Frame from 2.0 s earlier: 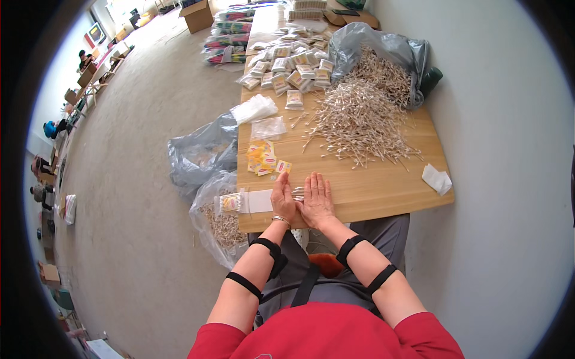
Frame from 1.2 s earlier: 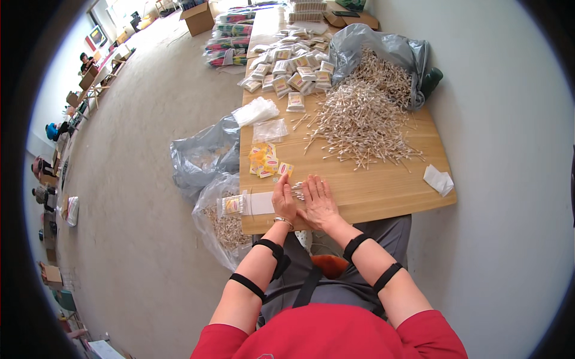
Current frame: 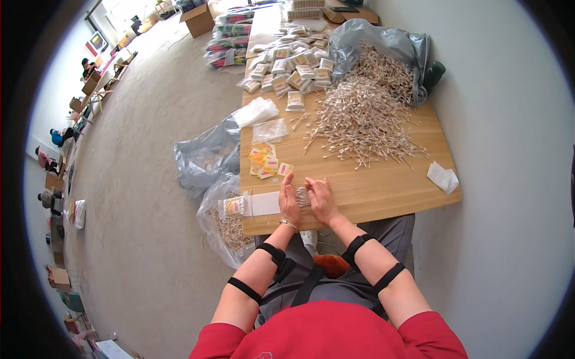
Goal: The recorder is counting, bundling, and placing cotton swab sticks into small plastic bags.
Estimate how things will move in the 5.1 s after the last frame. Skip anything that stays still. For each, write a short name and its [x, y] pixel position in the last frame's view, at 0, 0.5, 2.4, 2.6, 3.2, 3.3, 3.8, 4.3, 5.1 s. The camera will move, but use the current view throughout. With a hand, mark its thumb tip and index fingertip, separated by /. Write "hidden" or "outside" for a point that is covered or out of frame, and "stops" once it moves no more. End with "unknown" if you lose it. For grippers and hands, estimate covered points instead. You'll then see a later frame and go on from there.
bundle of cotton swabs: [304, 197] [305, 197] [309, 191] [307, 191] [311, 195] [309, 193] [318, 199] [306, 196] [302, 196]
left hand: [288, 184]/[290, 175] [290, 185]/[294, 176] [295, 180]/[298, 171] [296, 180]/[297, 172] [296, 182]/[297, 174] [296, 181]/[297, 173] [296, 185]/[299, 177] [285, 185]/[291, 176] [299, 215]/[295, 199]
right hand: [311, 192]/[307, 179] [311, 185]/[310, 173] [312, 182]/[311, 172] [312, 182]/[310, 173] [314, 194]/[313, 182] [314, 195]/[311, 182] [323, 189]/[322, 174] [312, 197]/[320, 175] [299, 219]/[310, 184]

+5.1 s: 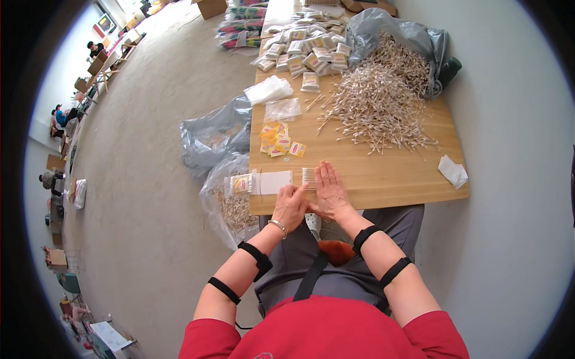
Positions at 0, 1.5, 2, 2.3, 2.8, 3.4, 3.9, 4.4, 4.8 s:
left hand: [307, 198]/[304, 181] [321, 212]/[311, 184] [322, 207]/[310, 182] [322, 205]/[309, 180] [322, 202]/[311, 179] [320, 195]/[308, 174] [311, 194]/[307, 174] [311, 194]/[307, 173] [301, 168]/[299, 163]

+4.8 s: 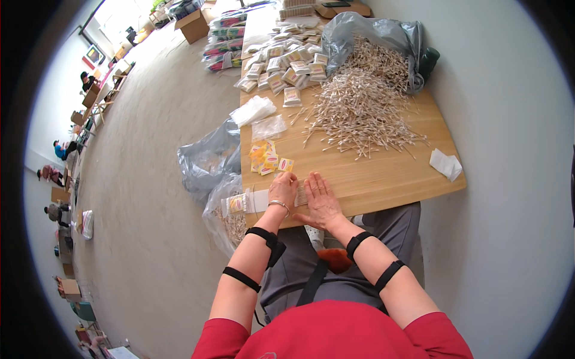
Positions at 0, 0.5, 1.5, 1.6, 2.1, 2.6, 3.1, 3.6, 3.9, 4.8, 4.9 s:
bundle of cotton swabs: [302, 193] [300, 197] [265, 199] [263, 200] [266, 200] [259, 202] [251, 204] [252, 204] hidden hidden hidden
small clear swab bag with yellow label: [236, 204] [236, 204] [236, 204] [236, 204] [239, 204] [249, 206] [247, 206] [244, 205] stops
left hand: [296, 181]/[293, 176] [287, 187]/[289, 177] [249, 190]/[257, 181] [250, 191]/[257, 182] [247, 191]/[243, 181] [237, 197]/[244, 192] [234, 197]/[241, 193] [227, 195]/[240, 189] [228, 193]/[242, 188] [244, 202]/[248, 204] [249, 202]/[250, 204]
right hand: [297, 215]/[309, 178] [297, 211]/[308, 182] [264, 211]/[271, 185] [265, 213]/[271, 187] [267, 217]/[272, 187] unknown

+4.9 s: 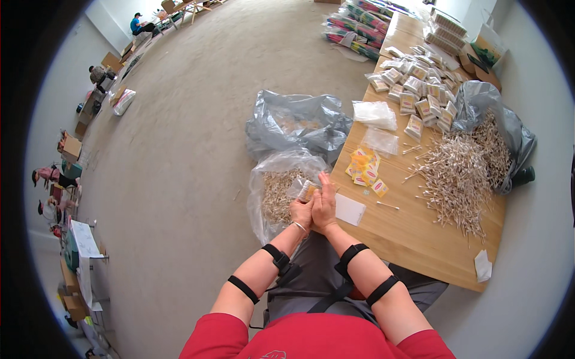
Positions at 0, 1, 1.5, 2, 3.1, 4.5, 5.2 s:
small clear swab bag with yellow label: [306, 191] [304, 191] [307, 190] [310, 190] [310, 191] [300, 188] [363, 234]
left hand: [314, 193]/[312, 194] [310, 195]/[311, 198] [314, 190]/[312, 192] [308, 180]/[309, 179] [305, 180]/[307, 181] [301, 179]/[299, 182] [370, 258]/[374, 252]
right hand: [316, 191]/[319, 175] [312, 190]/[315, 175] [315, 187]/[317, 176] [315, 186]/[315, 177] [319, 183]/[321, 174] [320, 177]/[319, 167] [358, 234]/[368, 232]

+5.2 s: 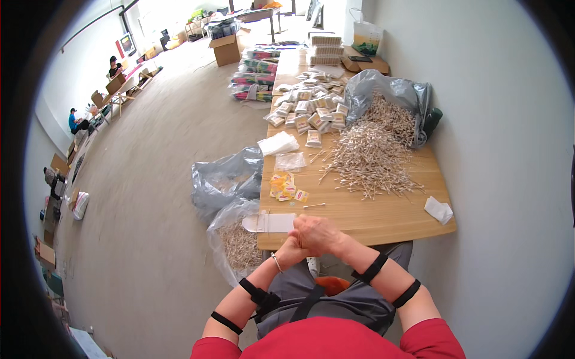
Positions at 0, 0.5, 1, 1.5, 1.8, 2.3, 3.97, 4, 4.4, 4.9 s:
small clear swab bag with yellow label: [298, 232] [311, 228] [306, 228] [311, 230] [316, 230] [321, 228] [322, 226] [322, 226] [324, 230] [326, 230]
left hand: [317, 249]/[319, 245] [321, 235]/[325, 234] [320, 236]/[323, 232] [323, 238]/[324, 234] [328, 239]/[330, 232] [330, 238]/[333, 231] [332, 234]/[332, 227] [331, 235]/[331, 228] [324, 228]/[323, 225] [324, 225]/[323, 227]
right hand: [293, 233]/[301, 229] [319, 226]/[314, 216] [317, 230]/[316, 226] [323, 226]/[328, 219] [324, 232]/[322, 217] [337, 228]/[333, 219] [329, 228]/[327, 222] [328, 228]/[326, 223] [329, 227]/[328, 227] [329, 225]/[331, 228]

